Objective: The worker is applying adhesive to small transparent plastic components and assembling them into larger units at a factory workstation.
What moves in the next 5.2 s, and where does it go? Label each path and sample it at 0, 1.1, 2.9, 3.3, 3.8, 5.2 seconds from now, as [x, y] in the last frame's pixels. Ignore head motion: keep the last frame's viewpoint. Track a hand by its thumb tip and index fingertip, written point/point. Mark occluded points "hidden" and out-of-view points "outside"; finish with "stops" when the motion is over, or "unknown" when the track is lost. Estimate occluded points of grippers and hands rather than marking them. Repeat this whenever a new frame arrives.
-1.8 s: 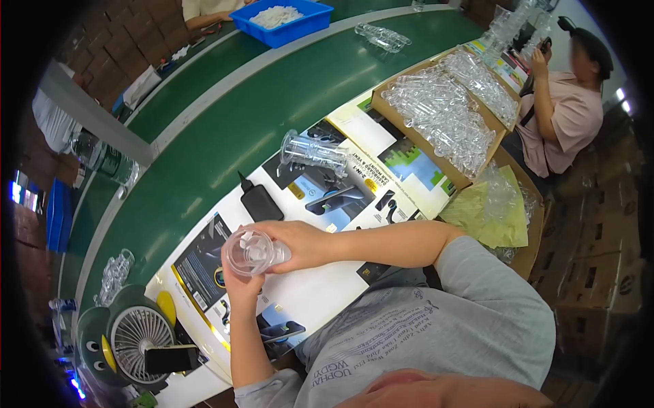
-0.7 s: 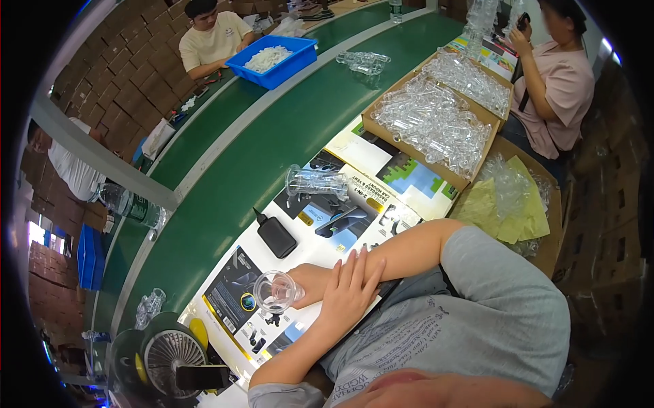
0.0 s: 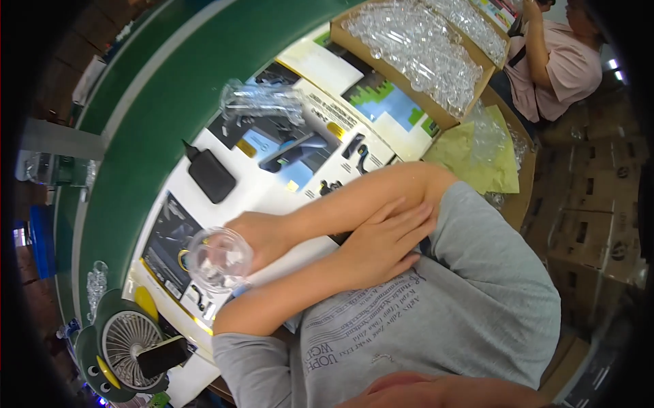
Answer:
clear flared plastic leg piece: [223, 259] [205, 246] [401, 131] [432, 169] stops
left hand: [410, 250]/[428, 217] [389, 275]/[376, 280] [251, 348]/[248, 336] [263, 345]/[254, 338] [261, 347]/[253, 341] [254, 341]/[246, 339]
right hand: [237, 274]/[219, 257] [235, 266]/[212, 250] [366, 137]/[372, 110] [401, 159]/[423, 142] [400, 155]/[414, 141] [399, 158]/[416, 141]

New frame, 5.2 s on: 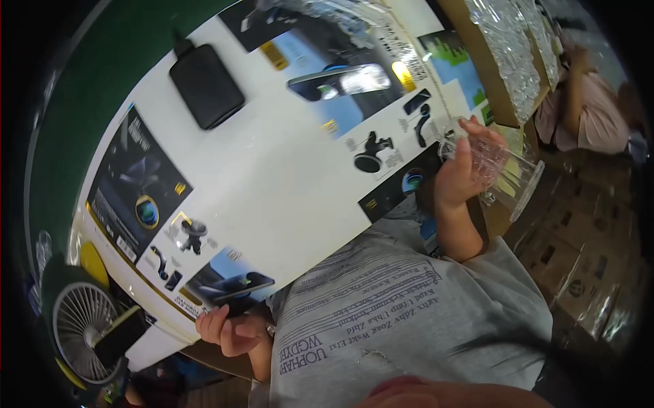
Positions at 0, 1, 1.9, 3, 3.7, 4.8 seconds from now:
clear flared plastic leg piece: [493, 167] [508, 150] [437, 120] outside outside [200, 156]
clear plastic figure body with arms: hidden hidden hidden outside hidden [80, 268]
left hand: [236, 327]/[225, 325] [230, 322]/[216, 317] [192, 212]/[153, 205] [176, 167]/[149, 152] [154, 157]/[142, 139] [65, 240]/[67, 196]
right hand: [463, 138]/[490, 129] [475, 140]/[496, 121] [432, 158]/[416, 80] outside outside [230, 212]/[186, 144]

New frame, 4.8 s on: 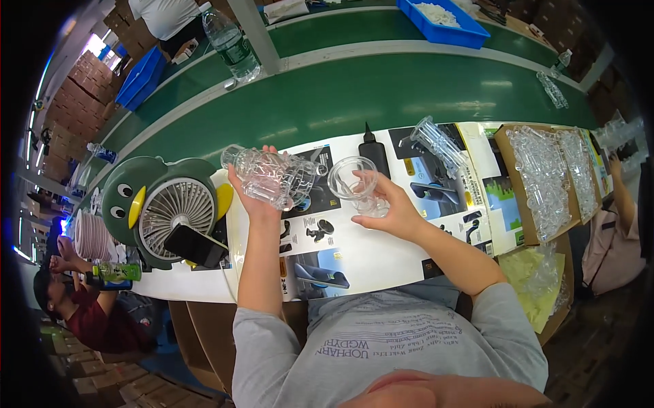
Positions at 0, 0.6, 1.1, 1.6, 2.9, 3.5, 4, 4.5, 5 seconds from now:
clear flared plastic leg piece: [361, 188] [351, 212] [348, 214] [349, 215] [353, 210] [358, 209] [355, 183] [362, 188] [363, 184]
clear plastic figure body with arms: [272, 175] [272, 173] [279, 175] [284, 176] [293, 171] [299, 172] [279, 167] [283, 169] [278, 168]
left hand: [230, 164]/[255, 148] [228, 159]/[250, 141] [233, 158]/[256, 136] [237, 158]/[260, 136] [263, 168]/[271, 140] [270, 167]/[280, 142] [250, 159]/[268, 141] [250, 165]/[273, 144] [237, 164]/[259, 142]
right hand: [357, 222]/[357, 179] [355, 217]/[341, 206] [353, 221]/[338, 207] [352, 222]/[339, 212] [353, 221]/[342, 197] [357, 216]/[346, 194] [373, 194]/[370, 154] [369, 199]/[363, 173] [379, 186]/[368, 169]

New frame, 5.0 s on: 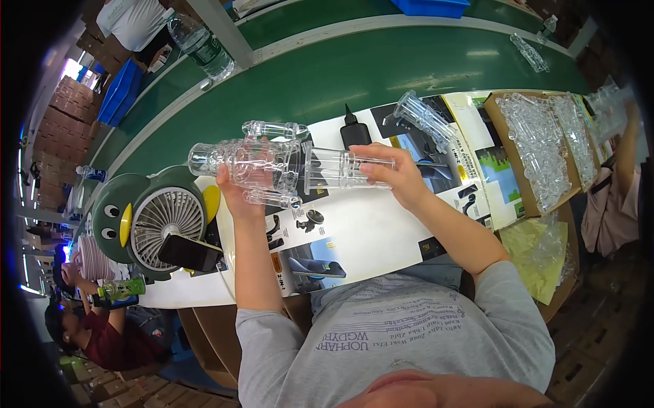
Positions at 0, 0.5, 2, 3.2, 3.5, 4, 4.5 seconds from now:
clear flared plastic leg piece: [347, 168] [346, 167] [390, 177] [269, 92] [273, 92] [260, 102] [260, 102]
clear plastic figure body with arms: [252, 165] [259, 163] [289, 208] [216, 123] [222, 120] [215, 125] [215, 125]
clear flared plastic leg piece: [426, 119] [426, 119] [426, 119] [426, 119] [426, 119] [426, 119] [385, 95]
left hand: [216, 165]/[238, 139] [226, 165]/[242, 139] [297, 241]/[247, 191] [264, 102]/[261, 80] [278, 102]/[262, 82] [351, 79]/[341, 72] [369, 77]/[366, 72]
right hand: [364, 168]/[352, 152] [358, 172]/[349, 152] [388, 139]/[394, 157] [360, 161]/[361, 151] [359, 165]/[358, 154] [355, 168]/[352, 160] [382, 171]/[387, 171]

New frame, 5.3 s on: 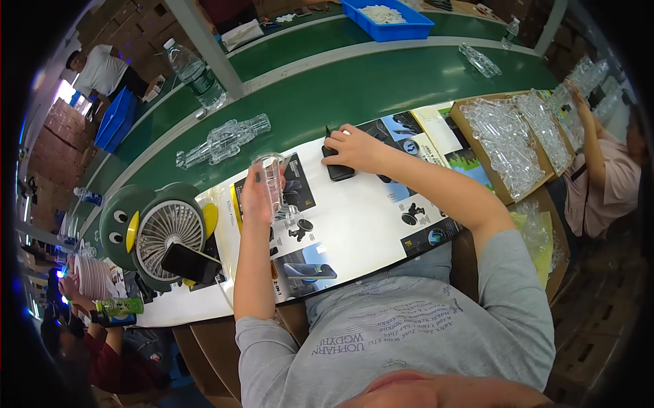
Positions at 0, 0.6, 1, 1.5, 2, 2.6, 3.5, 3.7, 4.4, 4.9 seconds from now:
clear flared plastic leg piece: [275, 189] [282, 178] [285, 173] stops
black glue bottle: [337, 161] [370, 129] [363, 149] [360, 153] [363, 154] [359, 158] [362, 155] stops
left hand: [249, 168]/[263, 162] [283, 173]/[270, 155] [298, 177]/[282, 161] [298, 179]/[283, 162] [297, 179]/[282, 162] [293, 178]/[277, 162] unknown
right hand: [344, 157]/[323, 161] [369, 128]/[368, 120] [356, 149]/[356, 131] [354, 155]/[352, 138] [356, 157]/[355, 138] [346, 167]/[347, 144] [355, 158]/[353, 141] [355, 158]/[353, 141] [357, 156]/[354, 139] [359, 153]/[357, 137]

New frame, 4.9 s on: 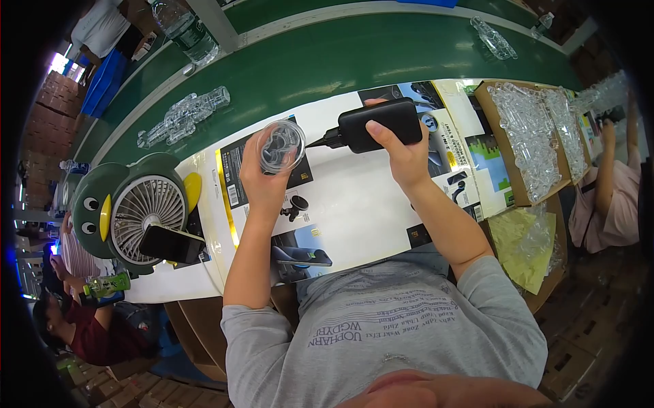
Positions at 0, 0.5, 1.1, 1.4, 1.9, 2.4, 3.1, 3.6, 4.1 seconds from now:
black glue bottle: [378, 125] [381, 122] [385, 120] [386, 118] [388, 118] [388, 117] [389, 116] [389, 117] [400, 115]
left hand: [292, 150]/[274, 128] [293, 151]/[276, 129] [297, 151]/[279, 130] [297, 152]/[280, 130] [299, 154]/[286, 133] [300, 153]/[289, 133] [297, 156]/[293, 137] [290, 160]/[299, 135] [279, 155]/[271, 129]
right hand: [371, 127]/[370, 106] [375, 121]/[374, 103] [379, 119]/[377, 98] [380, 117]/[378, 97] [382, 116]/[379, 95] [381, 116]/[381, 97] [384, 115]/[382, 94] [382, 115]/[384, 95] [394, 113]/[403, 89]

